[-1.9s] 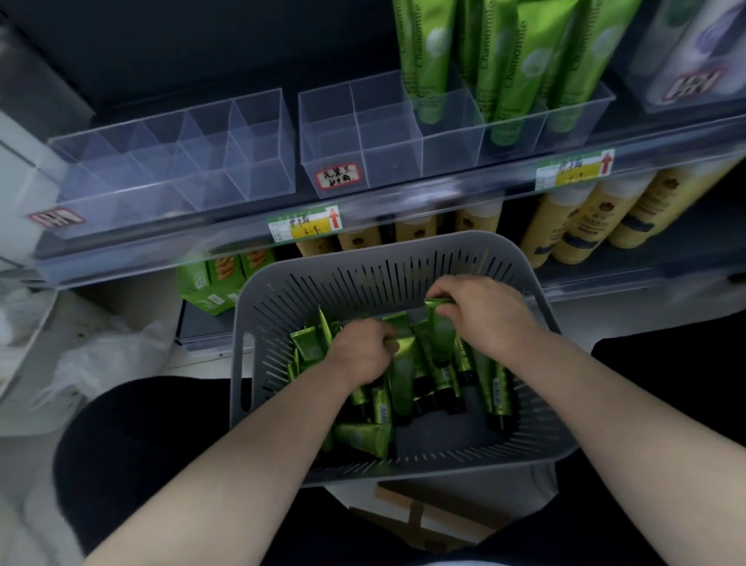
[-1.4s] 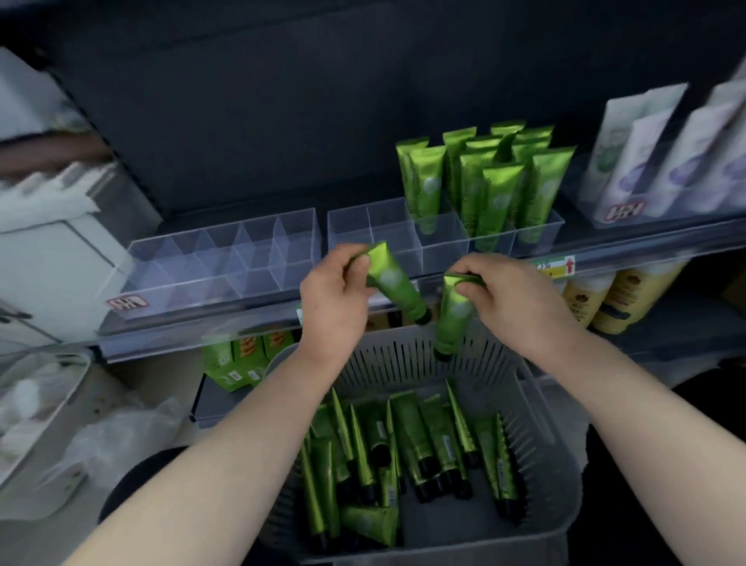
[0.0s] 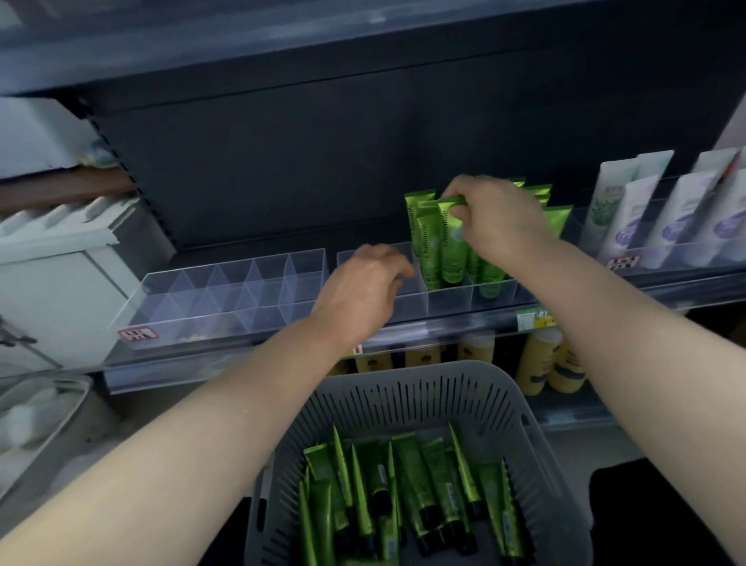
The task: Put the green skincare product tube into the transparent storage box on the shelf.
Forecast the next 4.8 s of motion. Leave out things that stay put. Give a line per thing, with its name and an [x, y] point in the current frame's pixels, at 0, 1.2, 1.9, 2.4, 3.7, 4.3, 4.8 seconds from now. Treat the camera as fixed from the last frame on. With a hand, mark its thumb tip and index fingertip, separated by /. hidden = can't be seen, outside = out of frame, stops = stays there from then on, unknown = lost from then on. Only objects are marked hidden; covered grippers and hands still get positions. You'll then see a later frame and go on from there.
green skincare tube: [452, 243] [447, 262] stops
green skincare tube: [416, 478] [416, 478] [416, 478] [413, 491] [403, 370] [380, 212] [388, 231]
green skincare tube: [457, 496] [457, 496] [445, 499] [455, 441] [454, 381] [463, 292] [455, 290]
left hand: [393, 276]/[410, 269] [374, 447]/[382, 433] [374, 442]/[387, 427] [398, 459]/[407, 443] [405, 348]/[399, 335] [372, 181]/[379, 178] [375, 202]/[377, 185]
right hand: [458, 205]/[445, 191] [460, 458]/[440, 442] [440, 473]/[417, 432] [444, 413]/[449, 400] [445, 351]/[440, 341] [464, 258]/[457, 241] [453, 254]/[445, 239]

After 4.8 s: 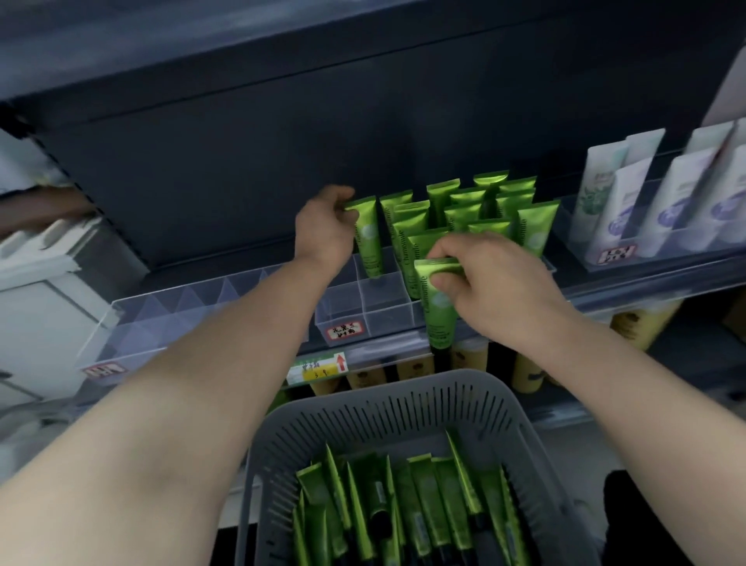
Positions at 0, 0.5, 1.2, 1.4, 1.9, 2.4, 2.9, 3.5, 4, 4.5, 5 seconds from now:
green skincare tube: [438, 303] [370, 211] [378, 250] [381, 256] stops
green skincare tube: hidden hidden hidden hidden [428, 507] [428, 507] [428, 507] [428, 507] [428, 507] [439, 517] [433, 483]
green skincare tube: [465, 478] [465, 478] [465, 478] [465, 478] [465, 478] [465, 478] [466, 486] [471, 498] [475, 527] [472, 479] [457, 460]
left hand: [348, 209]/[349, 190] [314, 258]/[323, 241] [328, 285]/[337, 263] [335, 310]/[349, 286] [376, 446]/[385, 425] [385, 471]/[391, 452] [386, 466]/[393, 447] [400, 464]/[416, 444] [422, 466]/[441, 441] [444, 488]/[445, 467] [403, 450]/[409, 456]
right hand: [431, 268]/[422, 251] [368, 174]/[363, 164] [380, 217]/[357, 198] [387, 264]/[362, 244] [454, 433]/[433, 415] [463, 463]/[458, 444] [457, 472]/[454, 435] [461, 457]/[441, 432] [471, 496]/[468, 476] [482, 453]/[468, 446] [460, 437]/[445, 423]

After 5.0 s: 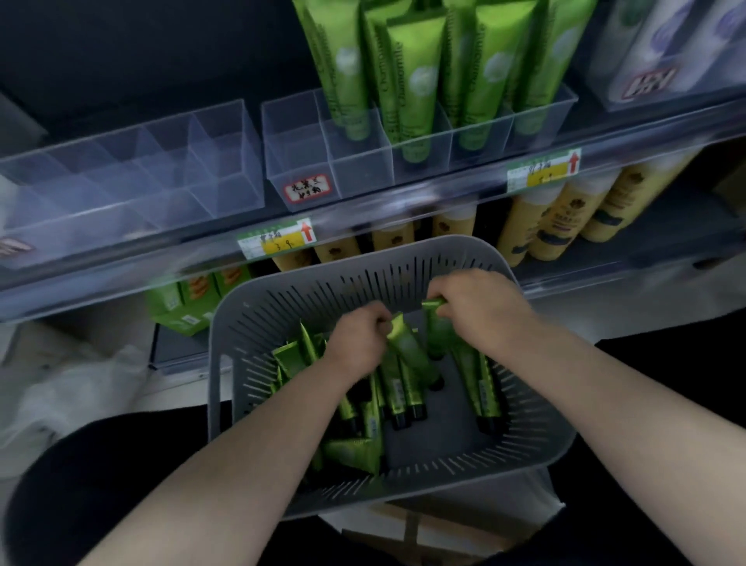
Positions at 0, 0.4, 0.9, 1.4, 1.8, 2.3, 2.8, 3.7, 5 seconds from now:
green skincare tube: [411, 351] [349, 257] [329, 61] [339, 91] [330, 99] stops
green skincare tube: [437, 328] [412, 261] [441, 182] [406, 106] [344, 50] [357, 110] [362, 107] stops
green skincare tube: hidden [470, 380] [470, 380] [470, 380] [470, 380] [470, 380] [470, 380] [462, 379] [406, 371]
left hand: [381, 323]/[387, 328] [307, 214]/[325, 211] outside [292, 35]/outside [264, 130]/[286, 109] [289, 160]/[306, 140] [337, 290]/[353, 274] [364, 342]/[376, 328] [326, 360]/[337, 338]
right hand: [442, 305]/[427, 293] [416, 221]/[395, 202] [446, 134]/[421, 108] [410, 32]/outside outside [350, 58]/[322, 20] [426, 266]/[399, 254] [488, 388]/[488, 391] [401, 345]/[398, 339]

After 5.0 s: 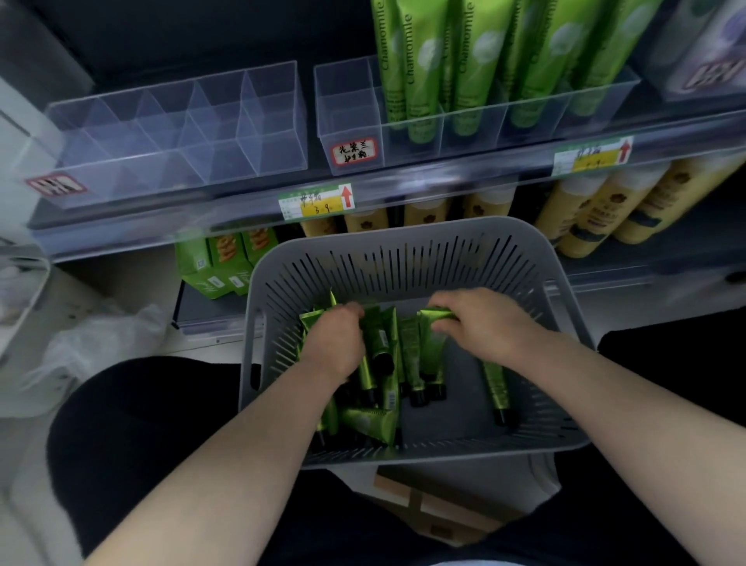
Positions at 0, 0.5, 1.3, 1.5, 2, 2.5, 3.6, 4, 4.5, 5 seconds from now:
green skincare tube: [378, 341] [389, 327] [410, 369] [411, 341] [372, 148] outside [318, 36] stops
green skincare tube: [431, 343] [451, 324] [462, 329] [455, 325] [459, 184] [465, 112] outside [329, 40] [343, 70] [343, 70]
left hand: [350, 328]/[361, 309] [388, 371]/[387, 338] [429, 329]/[421, 335] [418, 311]/[416, 313] [348, 98]/[362, 84] outside [247, 0]/outside [244, 29]/outside [315, 133]/[335, 113] [382, 304]/[390, 292]
right hand: [429, 318]/[425, 312] [446, 302]/[442, 294] [459, 304]/[453, 291] [454, 297]/[450, 291] [467, 140]/[453, 121] [468, 49]/[451, 25] outside outside [395, 91]/[371, 71] [464, 303]/[435, 289]

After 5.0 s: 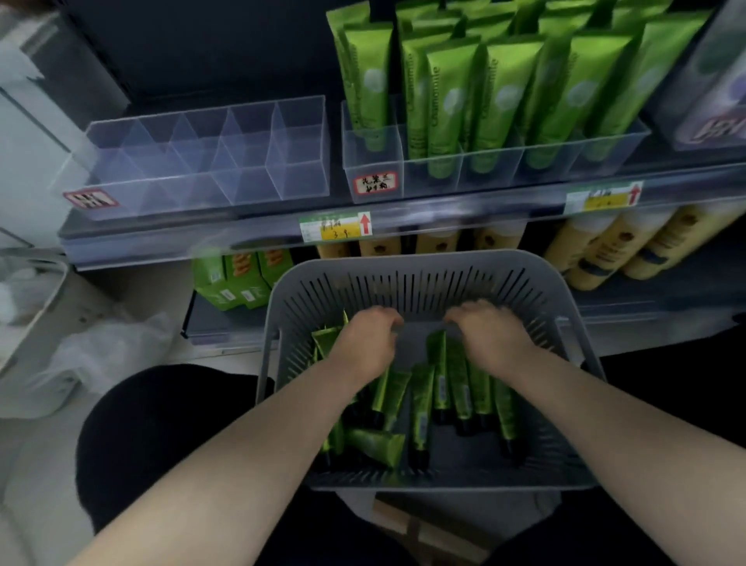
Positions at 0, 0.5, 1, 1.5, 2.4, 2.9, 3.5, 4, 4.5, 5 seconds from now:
green skincare tube: [380, 394] [381, 383] [385, 376] [398, 365] [401, 309] [340, 40] [368, 102] [357, 81] stops
green skincare tube: [439, 373] [439, 373] [438, 369] [446, 385] [450, 316] [451, 184] [442, 150] [389, 85] [389, 123] [377, 40]
left hand: [392, 328]/[401, 316] [388, 338]/[396, 326] [377, 337]/[384, 317] [390, 363]/[397, 359] [388, 278]/[396, 268] outside [338, 33]/[350, 12] [304, 56]/[322, 28] [308, 93]/[330, 77] [401, 213]/[407, 152]
right hand: [473, 331]/[445, 315] [449, 358]/[430, 323] [425, 371]/[406, 330] [442, 351]/[439, 341] [444, 284]/[437, 277] [461, 123]/[450, 105] [447, 69]/[434, 52] outside [387, 53]/[375, 24] [530, 204]/[521, 147]

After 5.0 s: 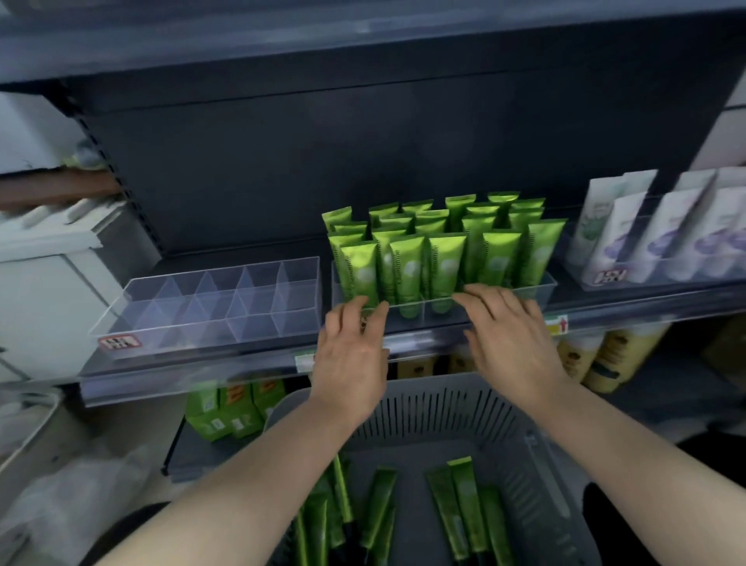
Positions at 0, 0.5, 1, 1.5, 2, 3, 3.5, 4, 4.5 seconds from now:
transparent divided storage box: [441, 292] [441, 295] [440, 288] [429, 258] [424, 244] stops
transparent divided storage box: [216, 308] [216, 308] [216, 308] [216, 308] [216, 308] [263, 306] [397, 289] [412, 287] [414, 294]
left hand: [378, 349]/[380, 303] [404, 350]/[387, 300] [421, 332]/[388, 290] [413, 292]/[382, 256] [405, 278]/[377, 242] [276, 307]/[246, 279] [381, 312]/[355, 278] [396, 323]/[377, 282] [370, 393]/[375, 361]
right hand: [477, 339]/[462, 298] [500, 353]/[496, 301] [477, 334]/[486, 281] [447, 284]/[467, 244] [438, 269]/[456, 232] [353, 324]/[359, 314] [482, 295]/[489, 291] [469, 316]/[465, 284] [436, 412]/[434, 394]

